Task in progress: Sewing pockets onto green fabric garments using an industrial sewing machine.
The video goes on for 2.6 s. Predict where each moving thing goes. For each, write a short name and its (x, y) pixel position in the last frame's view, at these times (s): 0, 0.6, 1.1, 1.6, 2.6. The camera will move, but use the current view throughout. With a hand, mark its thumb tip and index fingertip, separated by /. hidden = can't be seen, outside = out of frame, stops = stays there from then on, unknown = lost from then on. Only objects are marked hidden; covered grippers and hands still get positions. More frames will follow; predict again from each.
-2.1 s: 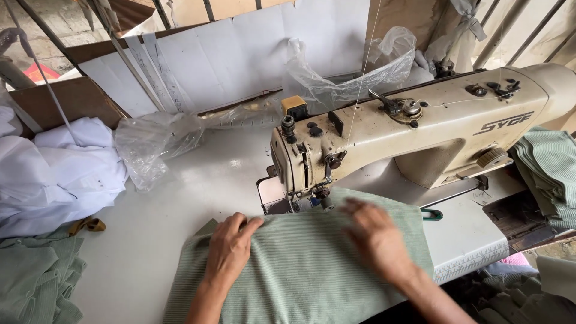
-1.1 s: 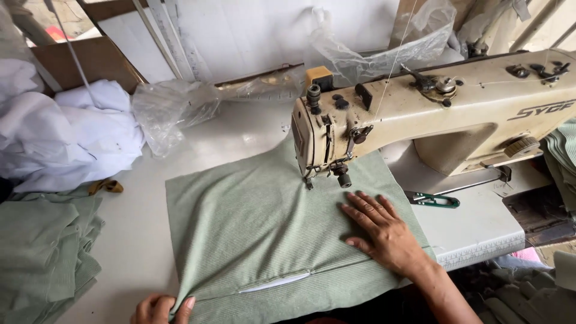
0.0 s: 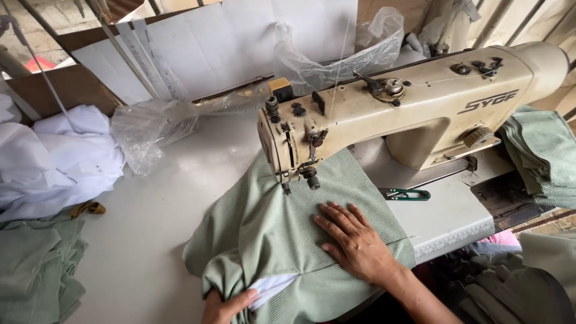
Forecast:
large green ribbed garment panel: (292, 243) (275, 244) (288, 242) stops
left hand: (255, 310)/(246, 289) (160, 285)/(126, 277) (303, 242)/(278, 203) (308, 240)/(279, 198) (312, 243)/(275, 191)
right hand: (321, 246)/(314, 216) (295, 275)/(285, 237) (312, 207)/(317, 181) (294, 188)/(296, 182) (305, 177)/(308, 179)

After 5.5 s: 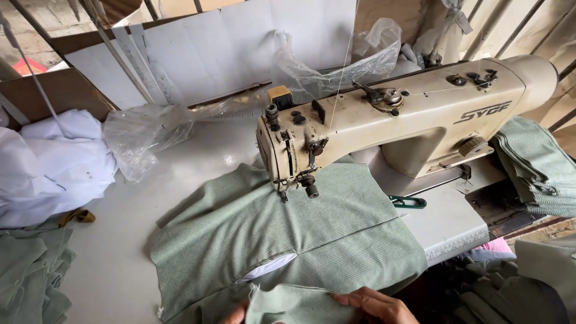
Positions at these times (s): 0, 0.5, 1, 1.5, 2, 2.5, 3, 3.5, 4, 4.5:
narrow green pocket flap: (297, 306) (294, 267) (296, 263) (294, 262) (295, 264) (298, 264) (289, 251) stops
left hand: (272, 316)/(263, 300) (280, 226)/(277, 222) (282, 220)/(278, 220) (282, 216)/(276, 218) (278, 223)/(279, 211) (310, 259)/(289, 222) (303, 246)/(289, 210) (302, 243)/(289, 207) (303, 243)/(292, 208) (302, 247)/(293, 212)
right hand: (350, 317)/(336, 297) (324, 299)/(314, 291) (325, 297)/(316, 292) (325, 302)/(314, 290) (324, 296)/(315, 292) (302, 241)/(291, 224) (298, 210)/(290, 196) (299, 204)/(289, 193) (321, 200)/(318, 203) (302, 198)/(291, 191)

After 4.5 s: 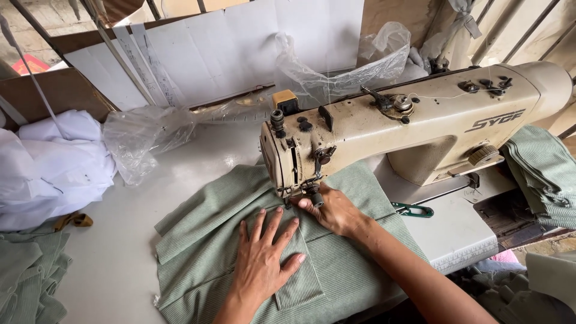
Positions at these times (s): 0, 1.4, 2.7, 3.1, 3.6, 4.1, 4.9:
large green ribbed garment panel: (288, 245) (285, 240) (281, 229) (283, 229) (286, 229) (276, 231) (269, 234)
narrow green pocket flap: (291, 257) (271, 213) (262, 178) (262, 177) (259, 180) (266, 201) (250, 197)
green-handled thread snips: (411, 210) (411, 210) (411, 210) (411, 210) (403, 204) (442, 205) (442, 205)
left hand: (304, 255)/(295, 219) (281, 247)/(292, 234) (268, 215)/(278, 212) (269, 216)/(279, 213) (286, 241)/(272, 221) (258, 211)/(259, 190) (244, 214)/(237, 190)
right hand: (305, 204)/(293, 196) (303, 243)/(293, 229) (310, 208)/(320, 210) (318, 208)/(333, 212) (409, 170)/(387, 181) (307, 305)/(302, 295) (318, 211)/(328, 199)

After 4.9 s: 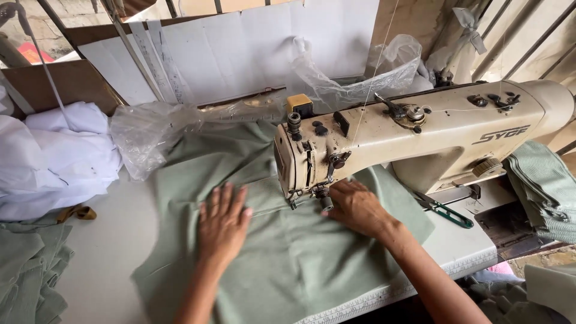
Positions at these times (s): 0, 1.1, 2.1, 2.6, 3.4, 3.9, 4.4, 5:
large green ribbed garment panel: (275, 234) (267, 248) (267, 246) (269, 244) (264, 238) stops
narrow green pocket flap: (256, 196) (254, 219) stops
green pleated pocket piece: hidden hidden outside (52, 310) outside (285, 311) (271, 278) (270, 276)
left hand: (250, 213)/(243, 189) (9, 284)/outside outside unknown
right hand: (322, 213)/(333, 202) (320, 236)/(315, 206) (321, 233)/(316, 206) (323, 231)/(320, 204) outside (327, 277)/(322, 266) (304, 231)/(307, 214) (313, 231)/(313, 216)

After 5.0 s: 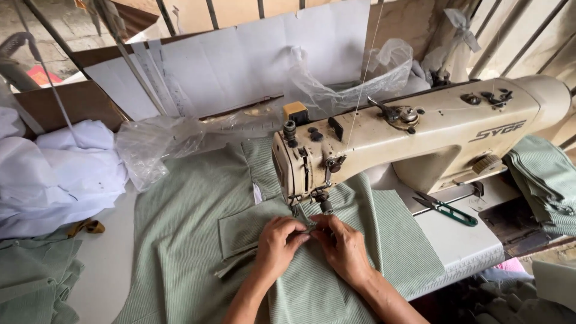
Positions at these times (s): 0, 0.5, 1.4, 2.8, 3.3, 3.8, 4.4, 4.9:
large green ribbed garment panel: (265, 238) (265, 238) (265, 238) (267, 236) (266, 226) stops
green pleated pocket piece: (275, 279) (273, 279) (272, 280) (271, 273) (266, 261) stops
left hand: (310, 237)/(304, 230) (304, 234)/(301, 219) (306, 232)/(302, 229) (314, 259)/(309, 233) (300, 246)/(297, 222) (297, 238)/(298, 220) stops
right hand: (315, 232)/(315, 218) (303, 243)/(309, 231) (313, 256)/(316, 231) (307, 221)/(292, 210) (310, 211)/(336, 219) (312, 209)/(333, 217) (335, 212)/(336, 215) (331, 209)/(337, 214)

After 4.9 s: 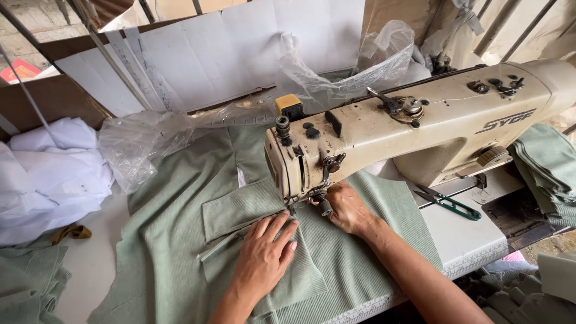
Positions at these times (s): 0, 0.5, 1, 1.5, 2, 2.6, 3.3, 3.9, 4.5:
large green ribbed garment panel: (261, 227) (249, 231) (249, 231) (249, 231) (250, 230) (247, 224) (241, 211) stops
green pleated pocket piece: (263, 264) (256, 269) (255, 271) (257, 266) (256, 266) (254, 255) (249, 236) stops
left hand: (295, 242)/(296, 221) (240, 275)/(249, 258) (271, 300)/(267, 287) (280, 260)/(281, 246) (295, 275)/(302, 251) (296, 271)/(302, 241) (303, 264)/(286, 232) (292, 245)/(283, 231) (283, 256)/(293, 236)
right hand: (328, 207)/(335, 212) (284, 320)/(277, 288) (296, 312)/(293, 301) (299, 274)/(300, 239) (306, 272)/(307, 254) (320, 272)/(305, 261) (296, 249)/(294, 231) (292, 232)/(295, 227) (316, 229)/(297, 224)

